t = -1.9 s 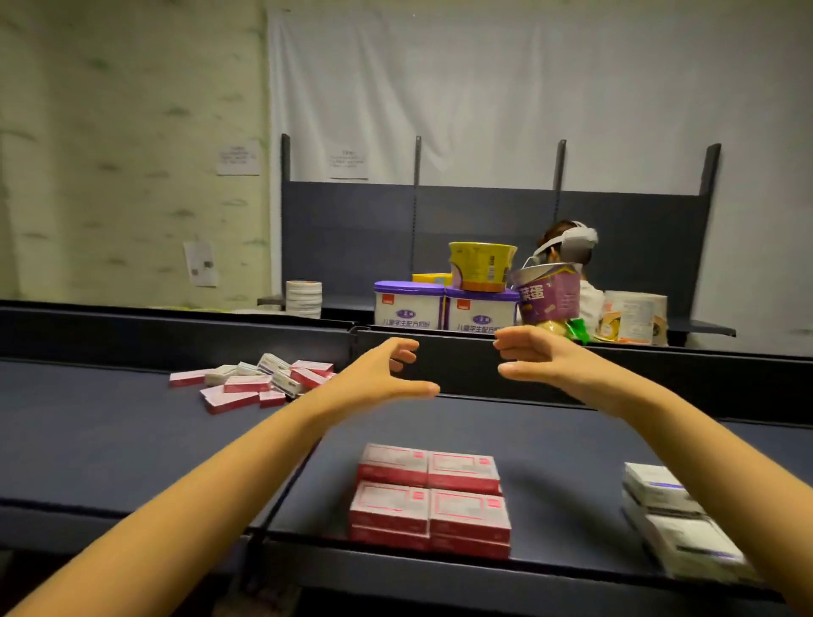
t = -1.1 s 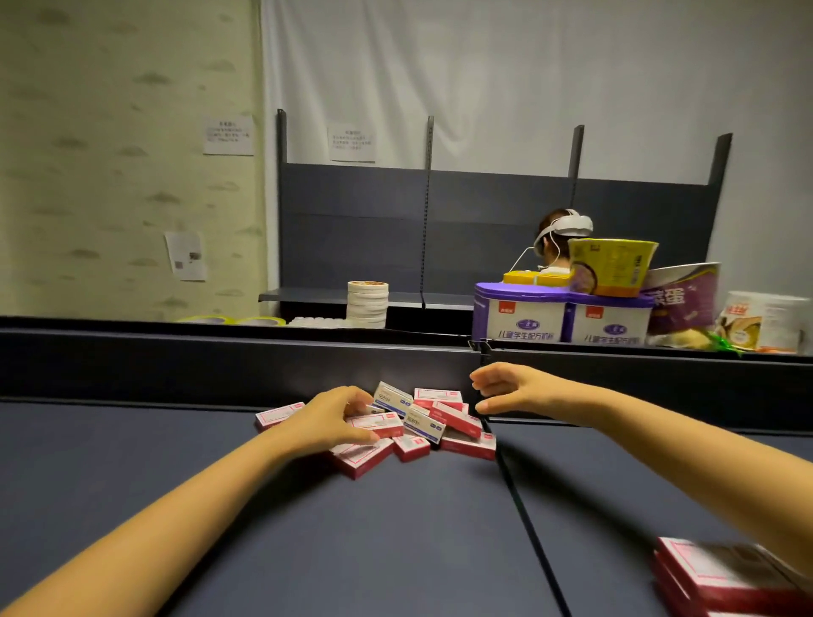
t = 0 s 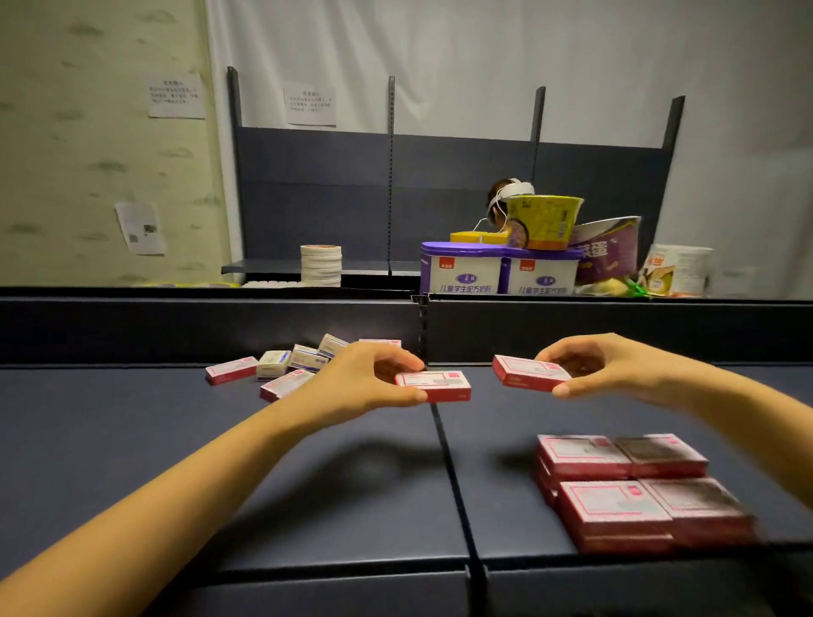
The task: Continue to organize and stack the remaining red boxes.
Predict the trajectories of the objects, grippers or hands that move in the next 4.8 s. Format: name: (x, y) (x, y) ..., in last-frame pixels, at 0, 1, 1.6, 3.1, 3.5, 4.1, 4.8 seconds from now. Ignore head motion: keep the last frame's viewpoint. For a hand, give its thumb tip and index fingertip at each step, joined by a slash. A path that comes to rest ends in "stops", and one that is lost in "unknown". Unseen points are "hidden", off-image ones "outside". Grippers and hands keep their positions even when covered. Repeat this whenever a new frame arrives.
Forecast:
red and white box: (433, 385) (633, 497) (613, 492) stops
red and white box: (531, 373) (700, 490) stops
red and white box: (232, 370) (232, 370) (232, 370) (237, 369) (291, 366) (579, 440) (587, 443)
red and white box: (287, 385) (287, 385) (287, 385) (303, 410) (410, 390) (674, 425) (667, 442)
left hand: (426, 393)/(428, 362) (628, 504)/(616, 438) (498, 471)/(474, 389) (231, 378)/(233, 360) (286, 382)/(292, 349) (578, 451)/(577, 419) (584, 454)/(584, 423)
right hand: (546, 392)/(528, 368) (724, 509)/(713, 463) (738, 478)/(640, 388) (303, 419)/(306, 395) (413, 411)/(401, 371) (678, 444)/(651, 409) (670, 457)/(637, 430)

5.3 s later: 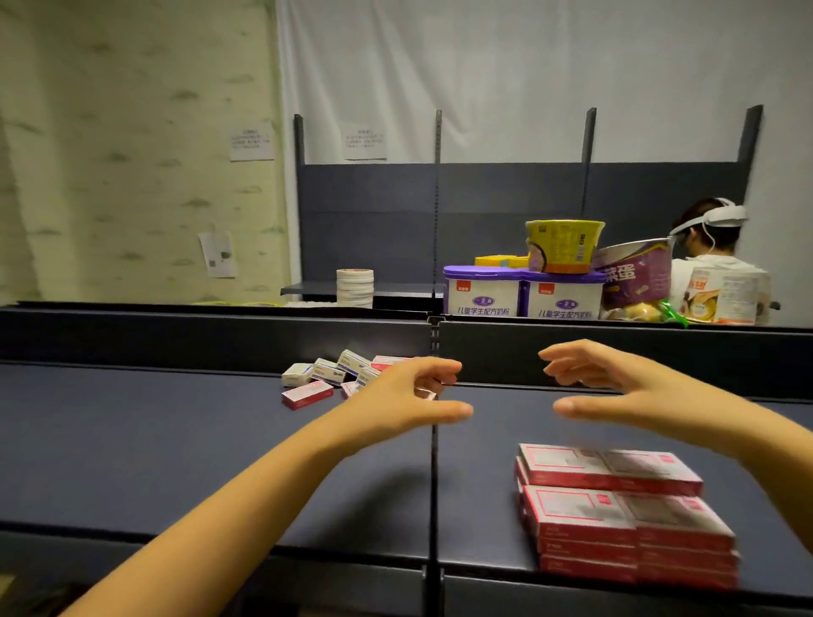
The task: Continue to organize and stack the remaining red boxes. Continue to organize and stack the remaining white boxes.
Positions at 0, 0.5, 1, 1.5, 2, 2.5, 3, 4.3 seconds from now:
white box with blue stripe: (297, 374) (297, 374) (301, 369) (287, 374) (302, 357) (640, 404) outside outside
white box with blue stripe: (370, 375) (370, 375) (370, 375) (368, 380) (374, 360) (753, 423) outside outside
left hand: (471, 401)/(465, 356) (286, 378)/(287, 345) (319, 377)/(302, 359) (285, 385)/(282, 372) (301, 372)/(305, 353) (647, 424)/(602, 384) outside (495, 434)/(464, 362)
right hand: (556, 410)/(529, 354) (325, 352)/(341, 319) (375, 364)/(385, 349) (363, 390)/(376, 372) (375, 380)/(385, 346) (742, 439)/(706, 389) outside (586, 410)/(567, 343)

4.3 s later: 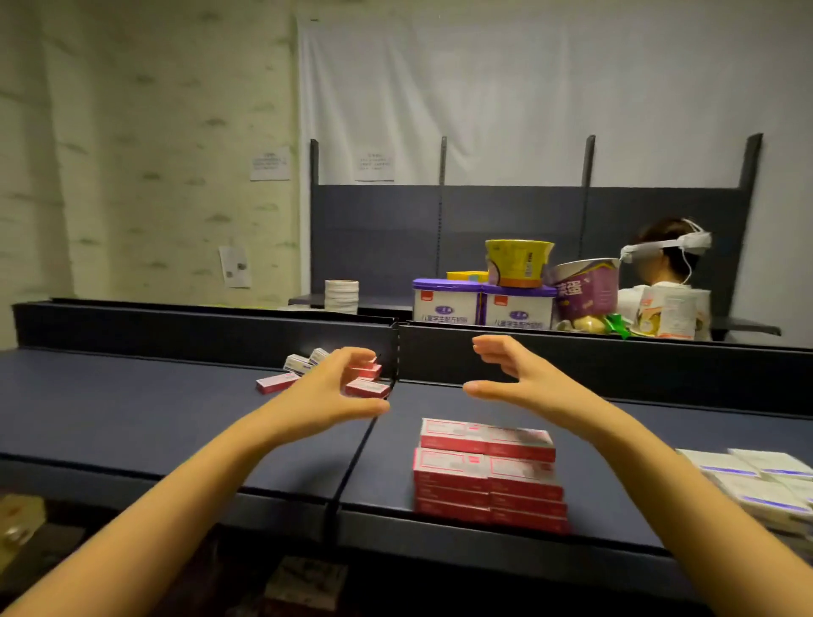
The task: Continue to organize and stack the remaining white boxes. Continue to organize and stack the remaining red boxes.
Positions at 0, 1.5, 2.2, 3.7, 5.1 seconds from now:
red and white box: (277, 382) (272, 381) (284, 379) (449, 457) (446, 454)
red and white box: hidden (319, 383) (316, 345) (524, 464) hidden
left hand: (392, 402)/(381, 349) (260, 365)/(261, 386) (273, 385)/(279, 374) (442, 460)/(432, 419) (278, 379)/(274, 350)
right hand: (458, 385)/(464, 336) (305, 388)/(331, 371) (308, 352)/(323, 319) (542, 473)/(542, 418) (283, 370)/(308, 343)

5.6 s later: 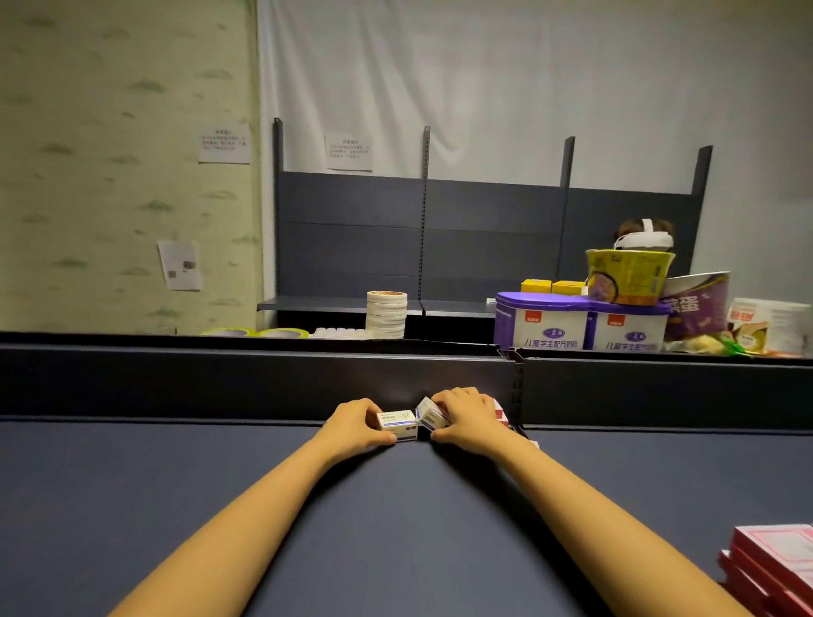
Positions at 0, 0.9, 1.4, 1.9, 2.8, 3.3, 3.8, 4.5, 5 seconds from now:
white box with blue stripe: (398, 424) (455, 438) (739, 448) outside outside stops
white box with blue stripe: (432, 413) (563, 408) outside outside outside stops
red and white box: (513, 448) (513, 448) (513, 448) (513, 448) (513, 448) (513, 448) (513, 448) (512, 449) (529, 449)
left hand: (395, 438)/(383, 417) (452, 447)/(438, 420) (743, 464)/(707, 432) outside outside (762, 466)/(681, 390) (496, 435)/(463, 382) (475, 416)/(463, 403) (474, 419)/(460, 398)
right hand: (430, 432)/(430, 401) (552, 417)/(543, 387) outside outside outside outside (620, 429)/(589, 375) (531, 443)/(515, 407) (550, 454)/(538, 434)

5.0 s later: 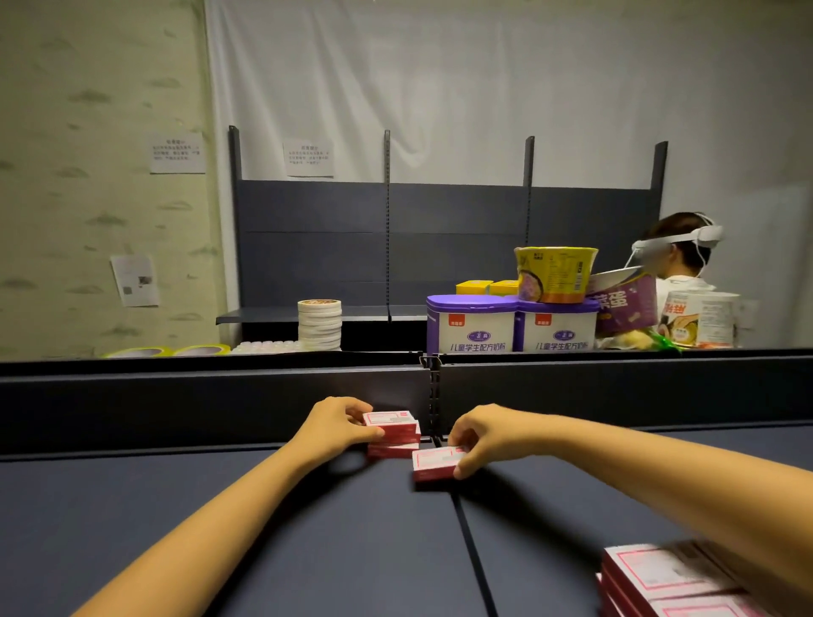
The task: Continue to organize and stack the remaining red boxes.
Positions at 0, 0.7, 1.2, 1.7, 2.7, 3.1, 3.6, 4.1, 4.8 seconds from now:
red and white box: (390, 422) (617, 526) (668, 552) stops
red and white box: (438, 463) (744, 524) (750, 543) (746, 537) stops
red and white box: (400, 436) (400, 436) (400, 436) (400, 436) (395, 431) (382, 435) (320, 450) (362, 437) outside
red and white box: (394, 449) (394, 449) (394, 449) (394, 449) (394, 449) (394, 449) (390, 445) (476, 430) outside
left hand: (381, 434)/(373, 412) (608, 541)/(591, 502) (664, 566)/(638, 529) (617, 518)/(575, 449) (389, 444)/(383, 409) (380, 446)/(373, 427) (315, 461)/(314, 438) (359, 452)/(357, 424) outside/(729, 600)
right hand: (450, 470)/(446, 447) (780, 546)/(738, 505) (790, 569)/(744, 531) (784, 509)/(695, 453) (421, 435)/(411, 402) (433, 433)/(425, 399) (400, 456)/(405, 438) (494, 437)/(482, 417) outside

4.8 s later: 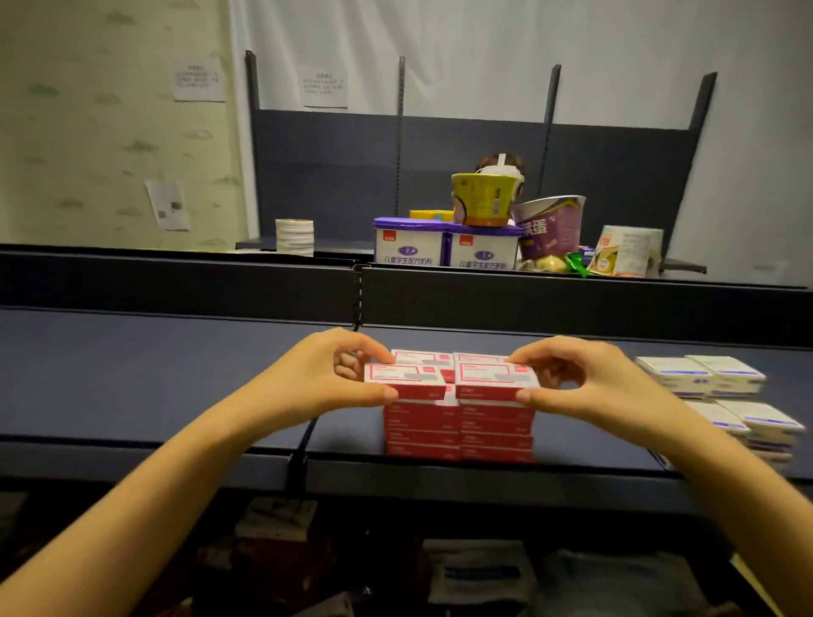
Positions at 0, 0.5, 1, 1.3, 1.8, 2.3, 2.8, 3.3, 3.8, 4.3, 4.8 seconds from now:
red and white box: (422, 357) (422, 357) (422, 357) (422, 357) (422, 357) (422, 357) (417, 360) (423, 328) (419, 334) (416, 330) (415, 326)
red and white box: (484, 359) (484, 359) (484, 359) (484, 359) (484, 359) (484, 359) (488, 365) (487, 364) (461, 302) (453, 331) (452, 328)
red and white box: (405, 380) (424, 387) stops
left hand: (397, 388)/(400, 361) (415, 394)/(407, 348) (418, 395)/(402, 358) (429, 449)/(392, 363) (428, 444)/(416, 386) (397, 352)/(408, 326) (393, 366)/(409, 343) (410, 329)/(408, 317) (406, 335)/(409, 331) (407, 333)/(403, 336) (410, 311)/(406, 293)
right hand: (510, 393)/(504, 362) (517, 400)/(517, 364) (516, 399)/(524, 361) (502, 454)/(514, 364) (485, 452)/(490, 392) (513, 341)/(493, 329) (520, 376)/(503, 352) (514, 373)/(506, 349) (479, 306)/(476, 294) (467, 334)/(464, 326) (470, 325)/(476, 304)

